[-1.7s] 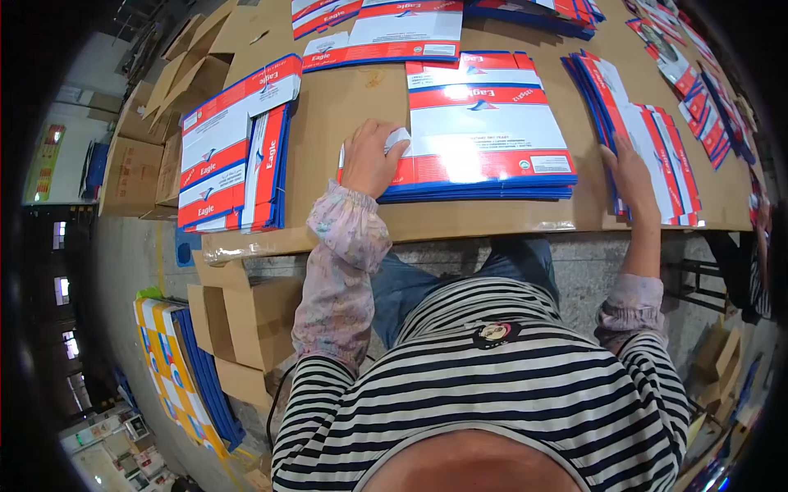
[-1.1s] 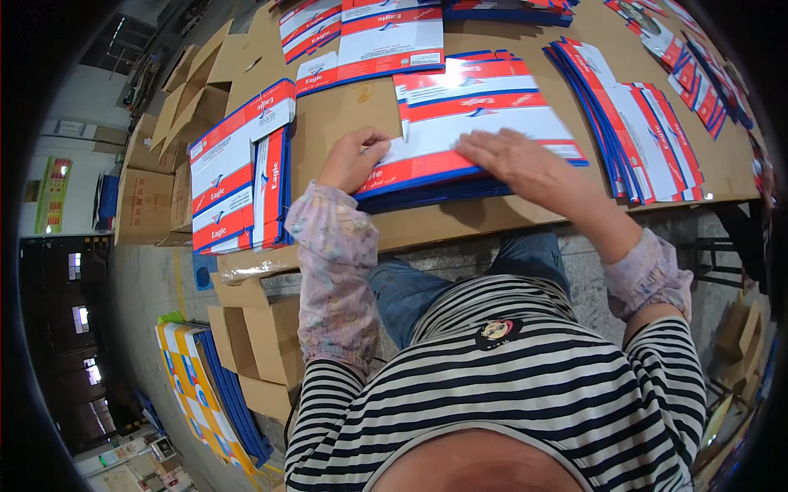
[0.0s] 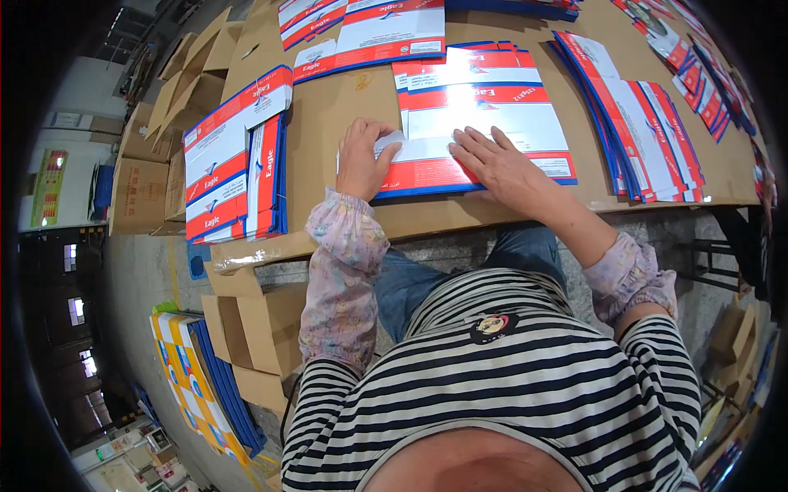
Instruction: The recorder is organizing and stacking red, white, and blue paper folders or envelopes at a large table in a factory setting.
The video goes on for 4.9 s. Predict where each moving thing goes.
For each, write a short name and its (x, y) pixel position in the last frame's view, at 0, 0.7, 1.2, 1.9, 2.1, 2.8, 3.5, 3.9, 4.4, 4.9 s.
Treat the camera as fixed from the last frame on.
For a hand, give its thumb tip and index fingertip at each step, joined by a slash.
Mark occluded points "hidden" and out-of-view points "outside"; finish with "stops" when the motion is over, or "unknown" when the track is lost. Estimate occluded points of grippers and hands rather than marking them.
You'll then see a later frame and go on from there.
red, white and blue Eagle folder sheet: (478, 129) (475, 122) (476, 116) (393, 38) (385, 29) (389, 25) (380, 26) stops
red, white and blue Eagle folder sheet: hidden (459, 123) (459, 123) (459, 123) (459, 123) (459, 123) (459, 123) (476, 121) (473, 140) (708, 71)
left hand: (395, 147)/(388, 133) (378, 118)/(374, 124) (366, 123)/(370, 132) (386, 160)/(372, 144) (386, 157)/(371, 142) (392, 159)/(376, 143) (388, 146)/(380, 133) (386, 145)/(377, 136) (380, 150)/(376, 151) (402, 158)/(393, 137)
right hand: (470, 196)/(453, 146) (486, 156)/(451, 133) (486, 160)/(453, 135) (411, 69)/(368, 55) (373, 57)/(344, 43) (375, 74)/(366, 47) (463, 190)/(458, 128) (460, 190)/(458, 132) (490, 171)/(470, 142) (703, 105)/(699, 63)

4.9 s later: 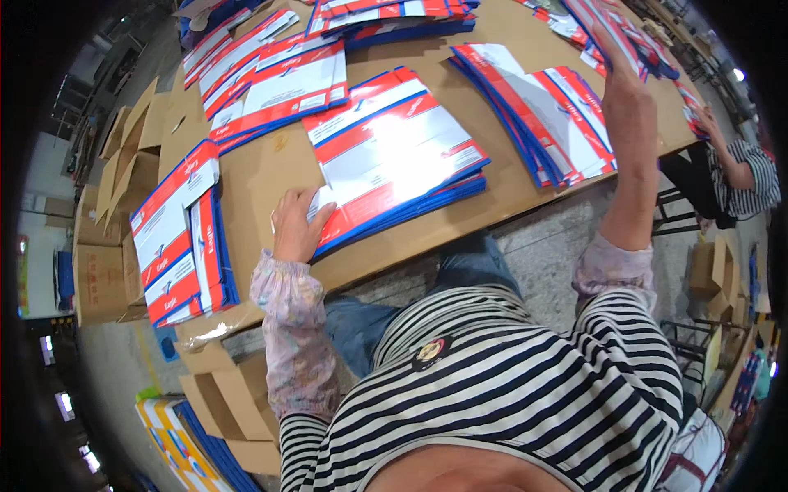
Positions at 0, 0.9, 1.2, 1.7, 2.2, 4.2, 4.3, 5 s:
red, white and blue Eagle folder sheet: (609, 31) (541, 112) (541, 112) hidden hidden hidden hidden hidden
red, white and blue Eagle folder sheet: (388, 154) (398, 162) (379, 84) (550, 100) hidden (550, 102) stops
left hand: (330, 206)/(318, 188) (329, 198)/(318, 187) (318, 193)/(322, 189) (350, 187)/(337, 179) (356, 166)/(339, 158) (333, 203)/(323, 195) (333, 203)/(324, 194) (339, 202)/(328, 194)
right hand: (610, 68)/(597, 26) (417, 203)/(398, 169) (518, 89)/(476, 63) (520, 110)/(520, 98) (411, 175)/(386, 145) (458, 222)/(457, 163) (458, 221)/(457, 162) (462, 216)/(463, 161)

